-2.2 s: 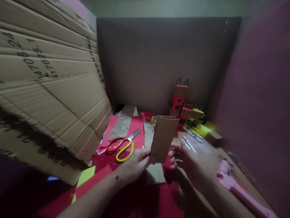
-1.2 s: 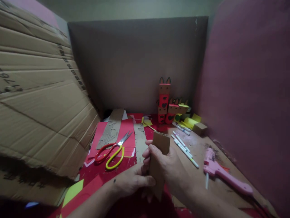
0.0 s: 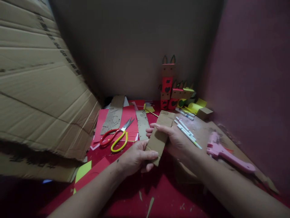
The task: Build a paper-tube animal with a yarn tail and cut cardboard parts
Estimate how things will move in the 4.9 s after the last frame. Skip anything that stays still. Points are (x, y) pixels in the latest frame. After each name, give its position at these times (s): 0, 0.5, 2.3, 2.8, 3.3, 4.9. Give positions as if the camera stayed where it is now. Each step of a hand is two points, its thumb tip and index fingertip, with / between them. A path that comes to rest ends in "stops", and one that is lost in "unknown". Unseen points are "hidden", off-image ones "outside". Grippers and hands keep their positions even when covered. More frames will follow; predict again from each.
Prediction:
folded brown cardboard piece: (159, 137) (163, 130) (180, 124) (180, 124) (179, 125) (179, 126)
scissors with red and yellow handles: (119, 133) (119, 133) (138, 151) (138, 152) (139, 154) hidden
left hand: (159, 154)/(158, 155) (157, 150)/(153, 150) (132, 160)/(139, 140) unknown
right hand: (155, 125)/(152, 126) (162, 127)/(160, 127) (178, 122)/(179, 121) (178, 121)/(179, 120) (177, 123)/(180, 122) (176, 123)/(178, 123)

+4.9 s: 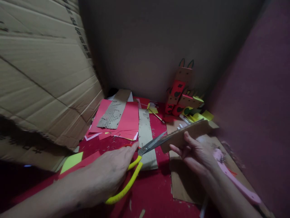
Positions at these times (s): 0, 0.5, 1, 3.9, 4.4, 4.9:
folded brown cardboard piece: (186, 136) (185, 136) (183, 137) (184, 138) (182, 138) (180, 138)
scissors with red and yellow handles: hidden hidden (136, 158) (147, 153) (149, 151) (152, 151)
right hand: (184, 132)/(186, 132) (184, 132)/(186, 132) (182, 134)/(185, 135) (182, 134)/(182, 133) (181, 134)/(182, 133) (180, 134)/(179, 133)

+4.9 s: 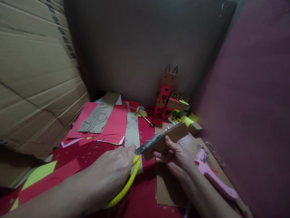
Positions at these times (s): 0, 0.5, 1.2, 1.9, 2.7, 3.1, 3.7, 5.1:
folded brown cardboard piece: (165, 140) (165, 141) (163, 140) (163, 140) (161, 144) (160, 144) (160, 146) (157, 147)
scissors with red and yellow handles: (136, 156) (135, 157) (136, 158) (137, 159) (137, 158) (138, 158) (141, 155) (143, 152)
left hand: (131, 164)/(132, 165) (121, 168)/(129, 161) unknown
right hand: (164, 136)/(164, 135) (164, 138)/(165, 136) (168, 132)/(164, 129) (168, 133)/(164, 128) (165, 136)/(163, 136) (163, 136)/(160, 135) (163, 138)/(158, 136) (160, 140)/(152, 139)

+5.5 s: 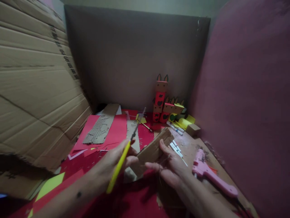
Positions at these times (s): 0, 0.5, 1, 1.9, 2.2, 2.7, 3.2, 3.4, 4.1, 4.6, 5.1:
folded brown cardboard piece: (151, 153) (151, 154) (152, 153) (155, 154) (155, 153) (154, 153) (152, 155) (154, 155) (148, 166) (149, 166) (144, 159)
scissors with red and yellow handles: (129, 145) (137, 154) (137, 155) (141, 162) (142, 160) (142, 160) (136, 153) (141, 160) (134, 130) (148, 128) (134, 118)
left hand: (136, 154)/(137, 146) (139, 165)/(145, 149) (138, 166)/(143, 150) (131, 168)/(137, 153) (133, 166)/(138, 154) (130, 165)/(135, 164) (136, 165)/(139, 157) (132, 165)/(136, 164) (147, 141)/(142, 139) (156, 147)/(156, 130) (147, 135)/(142, 123)
right hand: (158, 141)/(154, 141) (165, 136)/(166, 133) (165, 137)/(168, 134) (167, 137)/(167, 136) (166, 138)/(166, 136) (165, 138)/(165, 138) (165, 138)/(166, 138) (165, 138)/(165, 136) (164, 138)/(164, 139) (148, 133)/(145, 136) (142, 169)/(140, 165)

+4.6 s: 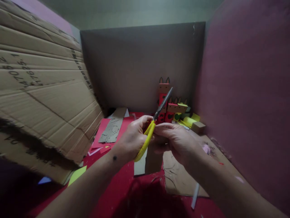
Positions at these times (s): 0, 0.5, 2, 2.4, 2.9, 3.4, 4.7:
folded brown cardboard piece: (155, 153) (151, 149) (176, 132) (178, 131) (177, 133) (176, 133) (176, 169)
scissors with red and yellow handles: (153, 123) (140, 116) (144, 140) (147, 148) (146, 150) (146, 151) (138, 144)
left hand: (160, 138)/(159, 124) (152, 129)/(148, 120) (144, 144)/(146, 141) (147, 152)/(147, 152) (144, 154)/(145, 156) (141, 155)/(143, 156) (148, 141)/(151, 153)
right hand: (153, 127)/(151, 130) (150, 157)/(148, 155) (170, 134)/(174, 131) (171, 132)/(174, 130) (170, 134)/(173, 131) (170, 133)/(173, 131) (159, 152)/(160, 148)

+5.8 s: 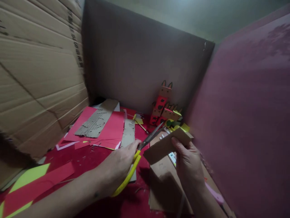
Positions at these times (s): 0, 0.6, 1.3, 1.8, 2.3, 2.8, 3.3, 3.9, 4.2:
folded brown cardboard piece: (167, 145) (164, 148) (163, 150) stops
scissors with red and yellow handles: hidden (142, 160) (141, 160) (141, 160) (143, 157) (145, 156) (144, 152) (139, 157) (141, 158)
right hand: (173, 138)/(175, 132) (169, 141)/(172, 135) (168, 141)/(171, 137) (168, 141)/(170, 136) (167, 141)/(170, 137) stops

